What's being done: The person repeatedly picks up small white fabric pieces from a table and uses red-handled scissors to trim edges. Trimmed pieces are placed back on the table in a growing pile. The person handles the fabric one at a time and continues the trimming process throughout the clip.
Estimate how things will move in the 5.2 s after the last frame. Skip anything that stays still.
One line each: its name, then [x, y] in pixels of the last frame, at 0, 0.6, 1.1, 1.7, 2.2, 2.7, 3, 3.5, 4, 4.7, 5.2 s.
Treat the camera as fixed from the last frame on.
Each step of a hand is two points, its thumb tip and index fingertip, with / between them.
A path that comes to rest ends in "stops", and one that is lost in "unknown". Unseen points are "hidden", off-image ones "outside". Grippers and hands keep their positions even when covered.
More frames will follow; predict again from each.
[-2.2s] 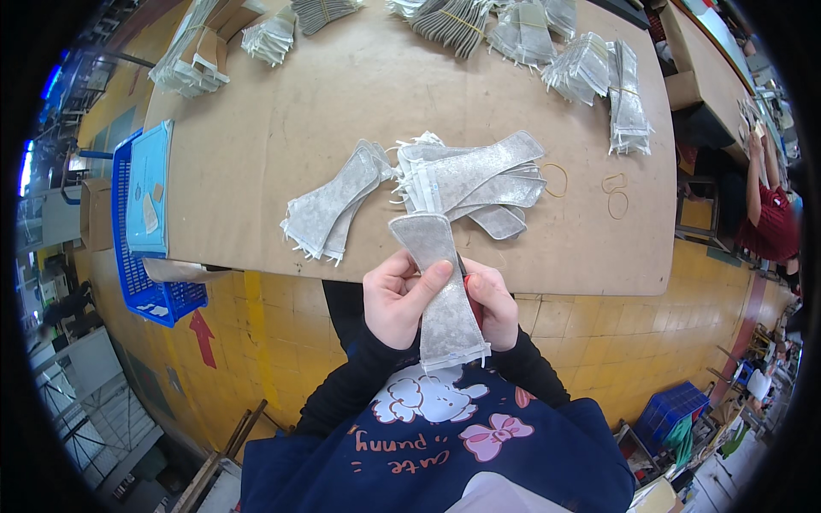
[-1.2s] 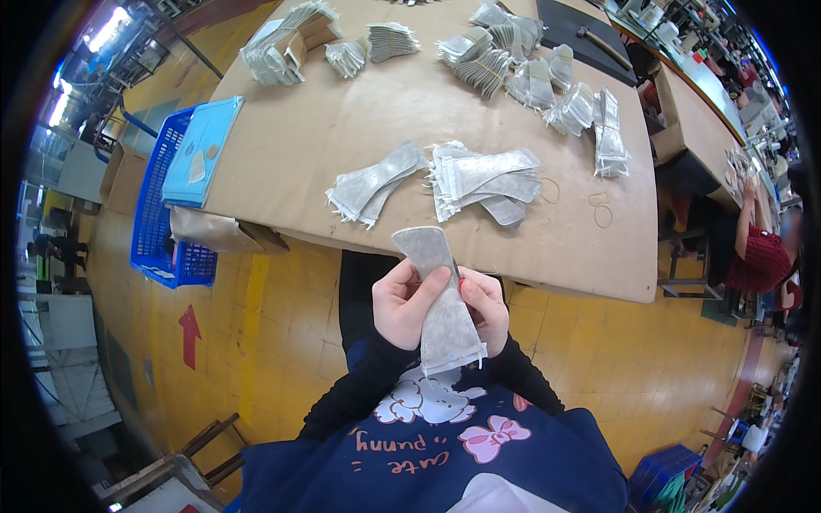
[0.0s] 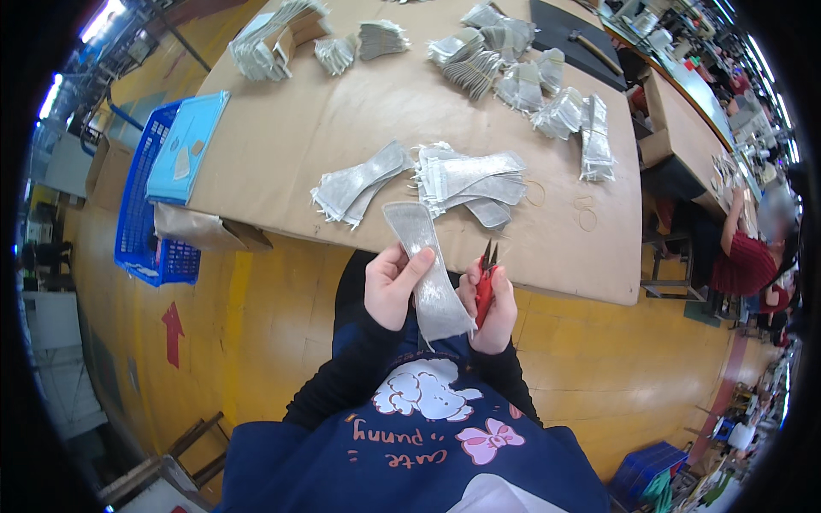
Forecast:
red-handled thread snips: [485, 285] [515, 250] [499, 226] [453, 208] [458, 216] [457, 219] [459, 221] [460, 222] [467, 221] [512, 229] [481, 228]
silvery-white fabric piece: [427, 272] [312, 145] [316, 150] [316, 150] [316, 150] [316, 150] [316, 150] [316, 150] [316, 150] hidden hidden
silvery-white fabric piece: [361, 177] [361, 177] [369, 173] [431, 186] [439, 199] [439, 199] [442, 201] [446, 208] [451, 208] [312, 143] [317, 141]
silvery-white fabric piece: hidden hidden hidden [369, 151] [369, 151] [369, 151] [369, 151] [369, 151] [369, 151] [369, 151] [421, 188]
left hand: [426, 253]/[432, 244] [309, 146]/[308, 135] [371, 189]/[368, 166] [432, 196]/[434, 185] [438, 202]/[439, 190] [441, 205]/[441, 201] [443, 205]/[446, 202] [447, 218]/[448, 208] [451, 220]/[453, 209] [340, 173]/[335, 144] [415, 203]/[414, 190]
right hand: [504, 265]/[472, 282] [529, 228]/[505, 218] [498, 217]/[488, 208] [460, 202]/[436, 209] [463, 207]/[432, 216] [459, 209]/[435, 220] [462, 211]/[439, 223] [463, 216]/[438, 225] [472, 208]/[443, 220] [531, 210]/[498, 219] [490, 207]/[467, 223]

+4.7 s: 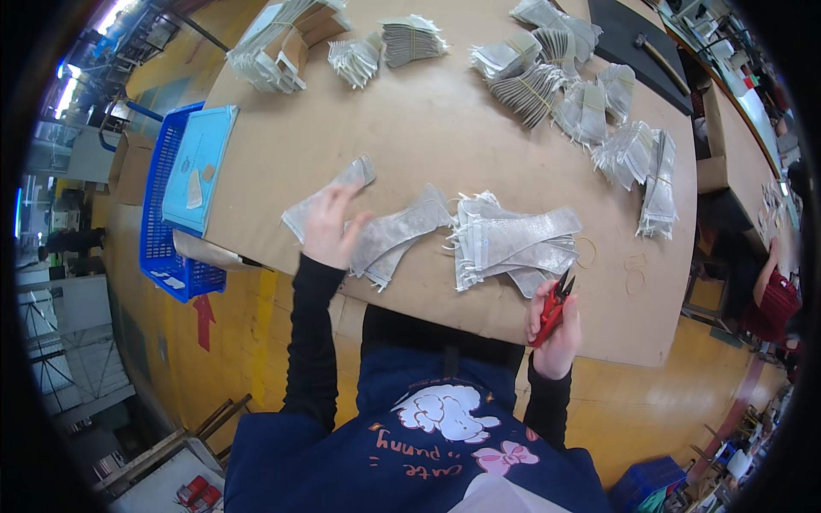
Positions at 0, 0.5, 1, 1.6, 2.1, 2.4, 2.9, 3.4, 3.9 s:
red-handled thread snips: [553, 309] [519, 315] [513, 313] [518, 317] [512, 312] stops
silvery-white fabric piece: [327, 199] [348, 197] stops
silvery-white fabric piece: [398, 230] [455, 286] [496, 305] [499, 311] [496, 313] [497, 309] [498, 313] [497, 317] [495, 323]
left hand: [365, 218]/[358, 185] [448, 285]/[449, 263] [490, 300]/[495, 280] [495, 302]/[498, 290] [493, 302]/[495, 284] [491, 300]/[494, 276] [496, 299]/[497, 286] [497, 303]/[497, 285] [496, 306]/[498, 290]
right hand: [577, 292]/[540, 293] [533, 295]/[504, 303] [520, 306]/[483, 298] [527, 312]/[485, 301] [520, 310]/[482, 300] [520, 305]/[479, 297] [518, 305]/[479, 296] [518, 304]/[478, 300] [516, 313]/[480, 301]

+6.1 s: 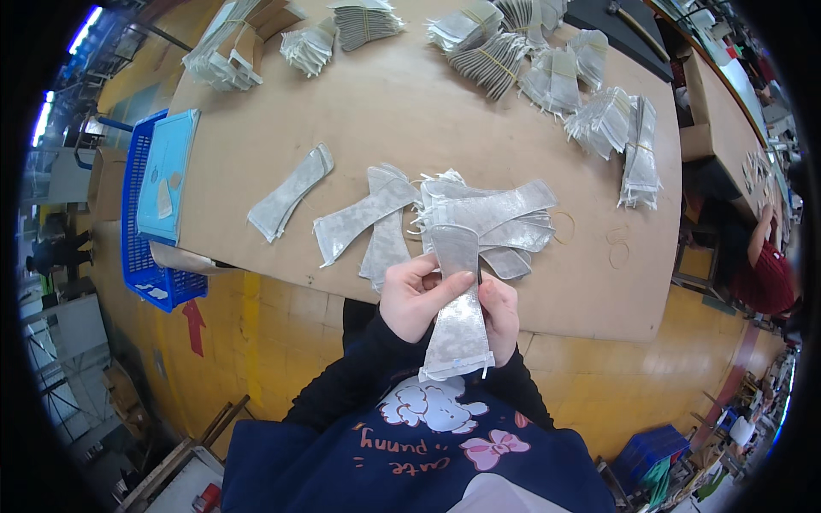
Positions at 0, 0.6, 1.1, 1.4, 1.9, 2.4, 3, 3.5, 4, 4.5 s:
red-handled thread snips: [481, 287] [484, 276] [501, 284] [539, 282] [536, 286] [529, 283] [530, 283] [509, 292] [482, 309] [483, 308]
silvery-white fabric piece: [457, 303] [460, 300] [415, 244] [289, 184] [275, 208] stops
silvery-white fabric piece: [363, 215] [363, 215] [363, 215] [363, 215] [366, 204] [442, 257] [302, 200] stops
silvery-white fabric piece: [387, 235] [387, 235] [387, 235] [387, 235] [387, 235] [387, 235] [387, 235] [398, 237] [464, 292] [462, 299]
left hand: [466, 280]/[466, 271] [469, 275]/[472, 267] [409, 240]/[421, 232] [290, 183]/[282, 160] [369, 220]/[361, 192] [444, 262]/[435, 223] [335, 214]/[307, 184] [403, 234]/[391, 206] [457, 276]/[458, 250] [453, 278]/[458, 249]
right hand: [486, 278]/[458, 291] [490, 275]/[452, 275] [523, 260]/[491, 279] [563, 257]/[532, 274] [562, 262]/[529, 278] [554, 263]/[519, 276] [554, 260]/[523, 275] [527, 270]/[497, 282] [493, 284]/[456, 283] [496, 286]/[450, 282]

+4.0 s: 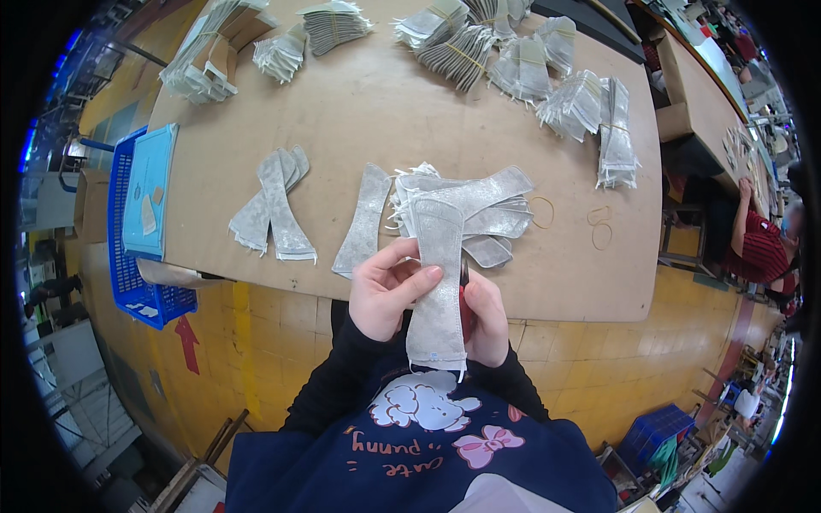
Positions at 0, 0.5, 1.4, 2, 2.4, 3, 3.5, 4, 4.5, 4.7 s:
red-handled thread snips: [464, 303] [465, 301] [468, 290] [461, 291] [461, 298] [457, 298] [459, 299] [525, 262] [479, 287] [466, 298]
silvery-white fabric piece: [437, 282] [437, 288] [440, 288] [441, 288] [438, 291] [434, 297] [434, 298] [444, 300] [424, 230] [425, 230]
left hand: [436, 271]/[435, 246] [432, 274]/[435, 245] [441, 277]/[440, 264] [442, 279]/[441, 260] [437, 275]/[437, 263] [436, 279]/[436, 267] [437, 276]/[439, 265] [440, 286]/[450, 276] [431, 269]/[427, 238] [442, 277]/[436, 246]
right hand: [473, 276]/[436, 279] [476, 278]/[430, 278] [471, 273]/[436, 272] [463, 274]/[439, 287] [460, 275]/[436, 286] [458, 281]/[431, 292] [462, 271]/[436, 289] [497, 257]/[497, 257] [493, 264]/[453, 278] [462, 279]/[441, 292]

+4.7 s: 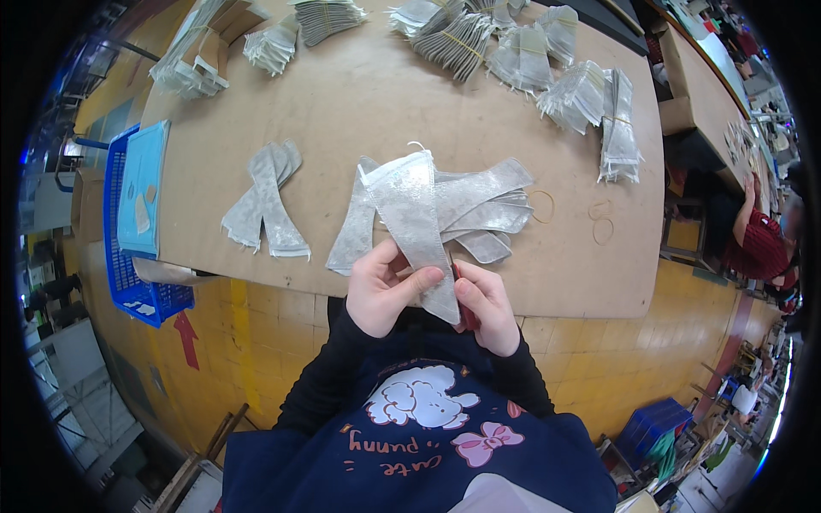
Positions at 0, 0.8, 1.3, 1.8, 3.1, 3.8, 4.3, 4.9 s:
silvery-white fabric piece: [417, 233] [433, 244] [430, 242] [426, 240] [420, 241] [422, 238] [402, 258] [398, 322]
left hand: [438, 275]/[433, 242] [444, 286]/[445, 254] [444, 284]/[444, 252] [441, 283]/[442, 252] [436, 281]/[434, 250] [433, 273]/[435, 243] [430, 282]/[415, 263] [430, 308]/[410, 299]
right hand: [459, 277]/[437, 290] [466, 282]/[429, 287] [466, 279]/[432, 287] [463, 280]/[424, 282] [460, 280]/[436, 305] [463, 279]/[433, 305] [461, 288]/[444, 305] [436, 314]/[439, 305]

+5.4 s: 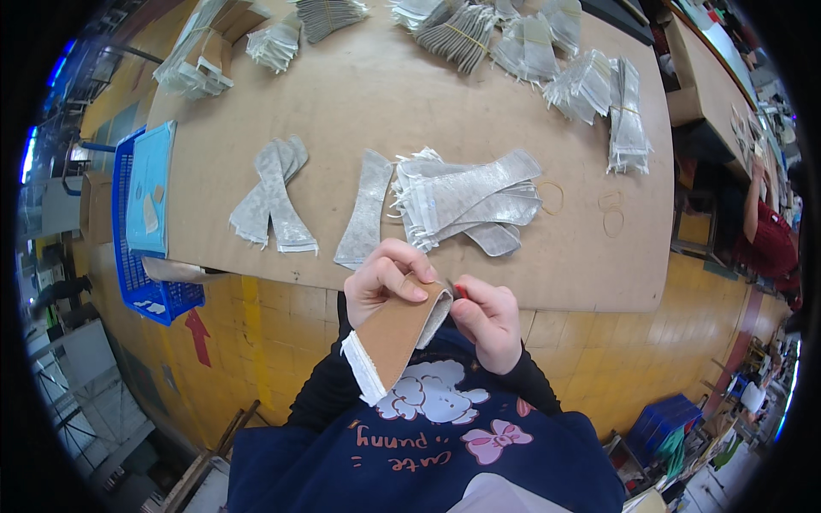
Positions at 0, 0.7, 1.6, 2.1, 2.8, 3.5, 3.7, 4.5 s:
red-handled thread snips: [460, 295] [536, 266] [498, 284] [515, 279] [492, 284] [459, 289] [459, 292] [464, 298]
silvery-white fabric piece: [404, 319] [276, 196] stops
silvery-white fabric piece: [367, 209] [367, 209] [394, 232] [445, 311] [402, 239] [398, 256] [395, 261] [389, 270]
left hand: [434, 299]/[414, 291] [273, 211]/[266, 198] [403, 247]/[404, 221] [432, 319]/[450, 300] [443, 274]/[431, 253] [438, 291]/[429, 276] [435, 293]/[430, 278] [436, 297]/[430, 282]
right hand: [453, 303]/[452, 303] [553, 246]/[527, 257] [502, 270]/[483, 275] [480, 274]/[481, 256] [491, 274]/[472, 276] [453, 297]/[454, 301] [446, 302]/[454, 300] [445, 309]/[455, 306]

